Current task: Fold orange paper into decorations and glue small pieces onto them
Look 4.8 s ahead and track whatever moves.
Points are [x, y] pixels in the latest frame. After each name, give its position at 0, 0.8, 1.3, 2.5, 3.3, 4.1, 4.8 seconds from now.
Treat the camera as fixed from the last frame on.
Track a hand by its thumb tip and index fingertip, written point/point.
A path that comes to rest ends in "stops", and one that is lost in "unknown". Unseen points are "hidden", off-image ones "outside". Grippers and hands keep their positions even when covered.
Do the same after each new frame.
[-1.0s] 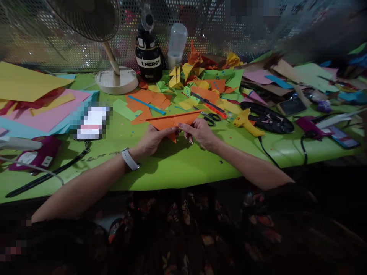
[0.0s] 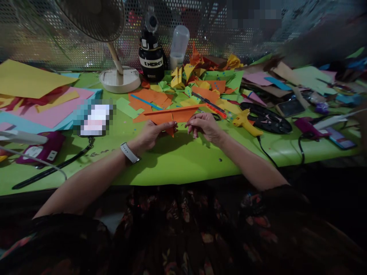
left hand: [175, 122]/[174, 123] [178, 126]/[177, 129] [164, 112]/[166, 117] [168, 113]/[171, 117] [178, 126]/[179, 118] [175, 124]/[173, 110] [176, 126]/[175, 111]
right hand: [189, 122]/[188, 126] [180, 127]/[183, 133] [186, 123]/[189, 129] [181, 121]/[181, 122] [183, 119]/[185, 107] [179, 132]/[175, 127] [182, 124]/[179, 121]

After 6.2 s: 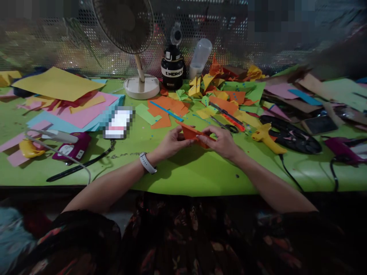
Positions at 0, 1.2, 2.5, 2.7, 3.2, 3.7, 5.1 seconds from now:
folded orange paper: [194, 134] [197, 135] [196, 138] [197, 138] [199, 137] [198, 138] [190, 123]
left hand: [196, 142]/[195, 129] [195, 137]/[190, 127] [197, 139]/[193, 128] [197, 141]/[194, 128] [197, 141]/[195, 132] [197, 141]/[194, 133] [189, 129]/[187, 131]
right hand: [197, 137]/[200, 137] [201, 129]/[198, 131] [196, 136]/[199, 137] [197, 134]/[200, 136] [198, 135]/[201, 136] [198, 135]/[200, 135] [203, 126]/[206, 132]

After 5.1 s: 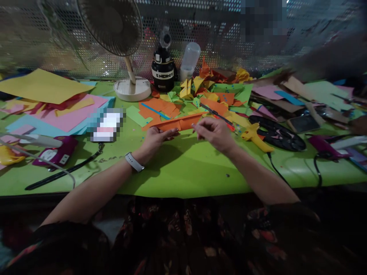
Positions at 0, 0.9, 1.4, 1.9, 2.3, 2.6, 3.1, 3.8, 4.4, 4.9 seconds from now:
folded orange paper: [179, 125] [182, 127] [182, 127] [183, 127] [184, 125] [185, 125] [187, 124] [188, 127] [185, 124] [182, 142]
left hand: [178, 130]/[177, 132] [181, 134]/[174, 121] [180, 133]/[173, 118] [180, 133]/[172, 116] [179, 134]/[175, 121] [180, 134]/[178, 125] [176, 134]/[176, 125] [181, 138]/[179, 126] [180, 136]/[180, 128] [172, 132]/[178, 135]
right hand: [191, 127]/[195, 133] [181, 135]/[184, 136] [180, 135]/[183, 136] [182, 134]/[181, 135] [183, 133]/[184, 136] [183, 132]/[184, 135] [187, 130]/[188, 134] [186, 134]/[187, 136] [192, 124]/[193, 129] [188, 140]/[191, 141]

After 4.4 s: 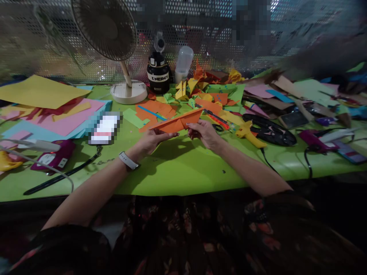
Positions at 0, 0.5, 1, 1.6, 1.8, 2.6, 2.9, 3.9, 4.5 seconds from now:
folded orange paper: [181, 124] [178, 141] [173, 135] [175, 138] [175, 138] [181, 140] stops
left hand: [176, 136]/[176, 128] [169, 132]/[174, 135] [174, 135]/[172, 137] [175, 137]/[173, 138] [176, 137]/[173, 139] [177, 140]/[177, 140] [178, 141]/[178, 140] [182, 139]/[179, 140] [182, 140]/[179, 141]
right hand: [188, 124]/[189, 129] [184, 139]/[187, 140] [185, 132]/[187, 131] [181, 139]/[180, 138] [181, 140]/[180, 138] [181, 131]/[182, 131] [182, 130]/[182, 131] [182, 125]/[184, 126] [181, 127]/[183, 125]

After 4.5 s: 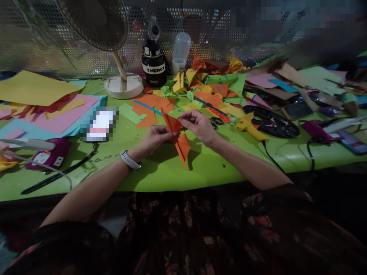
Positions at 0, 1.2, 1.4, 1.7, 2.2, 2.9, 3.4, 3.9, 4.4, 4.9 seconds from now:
folded orange paper: [178, 136] [178, 136] [179, 136] [179, 136] [176, 138] [172, 141] [172, 140] [174, 131] [173, 131] [174, 127]
left hand: [179, 134]/[177, 135] [180, 136]/[178, 135] [180, 135]/[178, 137] [180, 136]/[178, 138] [176, 136]/[175, 137] [174, 137]/[177, 136] [174, 140]/[177, 134] [171, 135]/[172, 132] [171, 133]/[175, 126] [175, 129]/[175, 130]
right hand: [178, 121]/[181, 119] [176, 129]/[178, 119] [176, 128]/[178, 119] [176, 127]/[179, 119] [180, 118]/[183, 128] [174, 133]/[182, 138] [174, 133]/[181, 138] [178, 124]/[184, 131] [174, 135]/[182, 133] [176, 129]/[182, 128]

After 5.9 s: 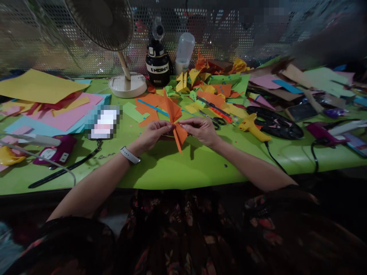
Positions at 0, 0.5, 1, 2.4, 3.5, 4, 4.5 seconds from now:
folded orange paper: [175, 125] [174, 125] [174, 127] [173, 128] [173, 132] stops
left hand: [175, 127]/[174, 129] [175, 127]/[172, 130] [174, 127]/[174, 130] [177, 127]/[170, 133] [177, 134]/[174, 135] [174, 134]/[172, 137] [172, 134]/[168, 136]
right hand: [181, 126]/[179, 124] [181, 127]/[178, 125] [182, 130]/[180, 128] [181, 128]/[182, 126] [176, 134]/[179, 137] [178, 135]/[179, 138] [179, 137]/[179, 138]

